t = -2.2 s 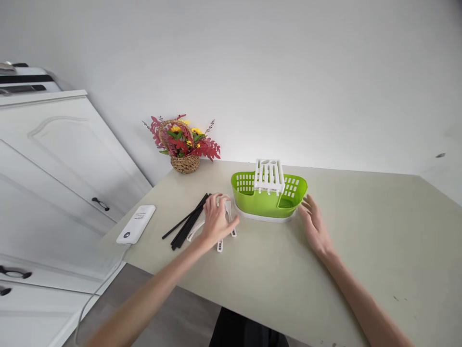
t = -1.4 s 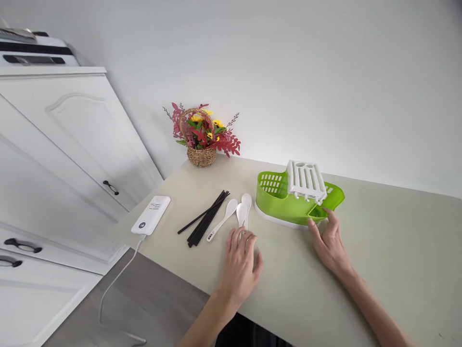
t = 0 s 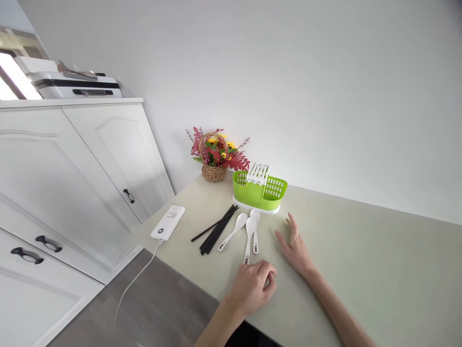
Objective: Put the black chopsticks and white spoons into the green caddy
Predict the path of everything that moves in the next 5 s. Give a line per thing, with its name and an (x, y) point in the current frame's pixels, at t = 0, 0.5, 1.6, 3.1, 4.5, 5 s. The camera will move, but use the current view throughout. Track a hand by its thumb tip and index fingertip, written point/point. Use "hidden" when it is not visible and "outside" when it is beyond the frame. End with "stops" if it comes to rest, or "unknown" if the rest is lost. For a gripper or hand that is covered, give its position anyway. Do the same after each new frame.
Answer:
bunch of black chopsticks: (218, 229) (218, 229) (218, 229) (218, 229) (219, 219) (218, 218)
left hand: (267, 277)/(275, 279) (268, 285)/(271, 288) (269, 275)/(270, 279) (245, 251)/(245, 250) (208, 234)/(209, 227) (205, 231)/(208, 222)
right hand: (278, 233)/(290, 215) (324, 286)/(331, 260) (336, 300)/(337, 275) (338, 303)/(334, 277) stops

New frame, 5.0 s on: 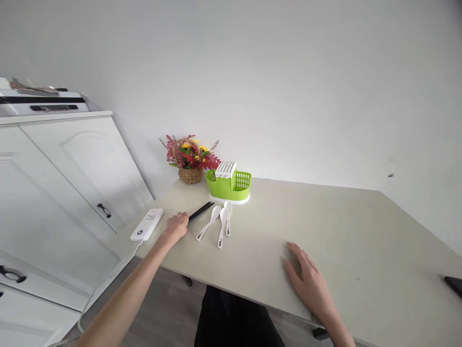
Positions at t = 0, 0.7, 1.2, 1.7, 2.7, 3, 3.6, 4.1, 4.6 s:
bunch of black chopsticks: (194, 216) (189, 213) (216, 214) (257, 235) (262, 235) (263, 236) (262, 239) (260, 246) (260, 246)
left hand: (183, 229)/(186, 221) (180, 229)/(182, 219) (216, 223)/(216, 230) (247, 251)/(251, 240) (250, 259)/(258, 239) (251, 258)/(259, 242) (255, 252)/(256, 243) (251, 235)/(243, 224) (224, 226)/(215, 212)

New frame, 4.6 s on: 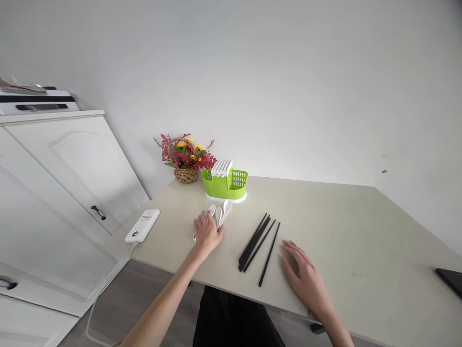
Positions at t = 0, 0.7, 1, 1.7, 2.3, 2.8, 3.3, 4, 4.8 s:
bunch of white spoons: (217, 215) (217, 215) (223, 214) (292, 230) (307, 236) (310, 235) (311, 235) (310, 234) (300, 247)
left hand: (220, 225)/(212, 212) (216, 222)/(211, 224) (216, 224)/(216, 225) (278, 239)/(276, 241) (292, 253)/(292, 248) (297, 251)/(295, 244) (297, 255)/(300, 244) (301, 252)/(302, 246) (220, 166)/(222, 162)
right hand: (283, 260)/(280, 246) (283, 259)/(280, 246) (283, 259)/(280, 246) (306, 246)/(319, 234) (311, 231)/(322, 222) (311, 233)/(321, 223) (313, 236)/(318, 225) (318, 239)/(312, 227) (323, 239)/(334, 238)

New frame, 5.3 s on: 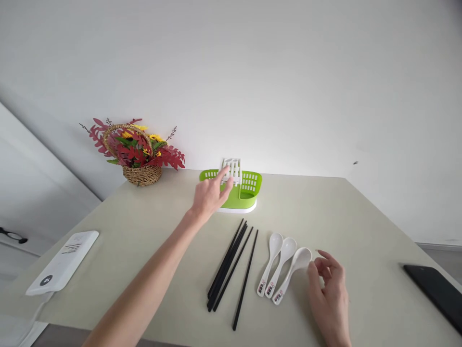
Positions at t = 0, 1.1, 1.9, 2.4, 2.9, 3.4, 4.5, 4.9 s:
green caddy: (232, 189) (268, 205) stops
pair of black chopsticks: hidden hidden hidden (224, 268) (222, 267) (220, 261) (215, 262) (219, 253)
left hand: (233, 178)/(228, 168) (219, 275)/(211, 284) (210, 293)/(207, 302) (209, 292)/(208, 294) (206, 288)/(206, 285) (202, 284)/(200, 282) (197, 284)/(192, 280) (212, 271)/(216, 254)
right hand: (311, 263)/(319, 253) (307, 269)/(309, 258) (307, 276)/(308, 265) stops

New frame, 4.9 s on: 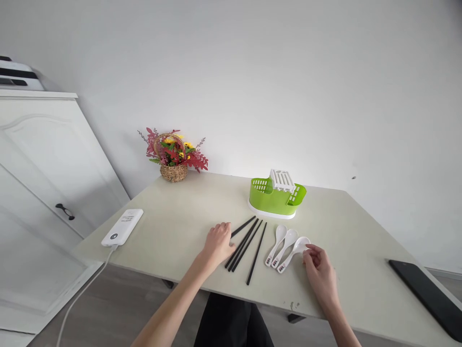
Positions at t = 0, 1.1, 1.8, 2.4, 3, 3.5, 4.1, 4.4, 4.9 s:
pair of black chopsticks: (236, 231) (236, 205) (220, 209) (228, 216) (235, 220) stops
left hand: (230, 243)/(233, 232) (228, 219)/(230, 218) (221, 220)/(222, 219) (228, 227)/(228, 226) (233, 235)/(236, 234) (231, 237)/(233, 236) (231, 237)/(232, 238) (230, 238)/(231, 239) (231, 239)/(230, 242)
right hand: (305, 252)/(306, 247) (305, 252)/(306, 247) (304, 253)/(306, 249) (255, 215)/(253, 206) (233, 206)/(243, 217) (231, 205)/(242, 217) (231, 205)/(242, 218) (228, 201)/(237, 209) (233, 204)/(240, 213)

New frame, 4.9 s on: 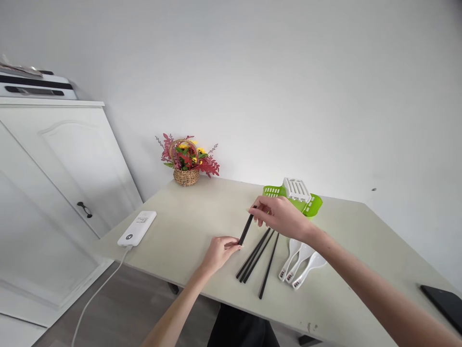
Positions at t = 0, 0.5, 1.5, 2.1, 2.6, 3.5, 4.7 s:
pair of black chopsticks: (247, 227) (246, 228) (260, 212) (286, 176) (280, 181) stops
pair of black chopsticks: hidden hidden (253, 255) (253, 255) (253, 255) (253, 255) (249, 238)
left hand: (244, 246)/(243, 249) (243, 248)/(242, 250) (243, 247)/(243, 250) (241, 241)/(243, 249) (242, 236)/(242, 245) (242, 246)/(242, 254) (239, 244)/(244, 254)
right hand: (250, 210)/(257, 219) (248, 213)/(258, 222) (272, 192)/(279, 199) (290, 162)/(298, 167) (281, 168)/(287, 172) (277, 233)/(271, 239) (259, 224)/(261, 230)

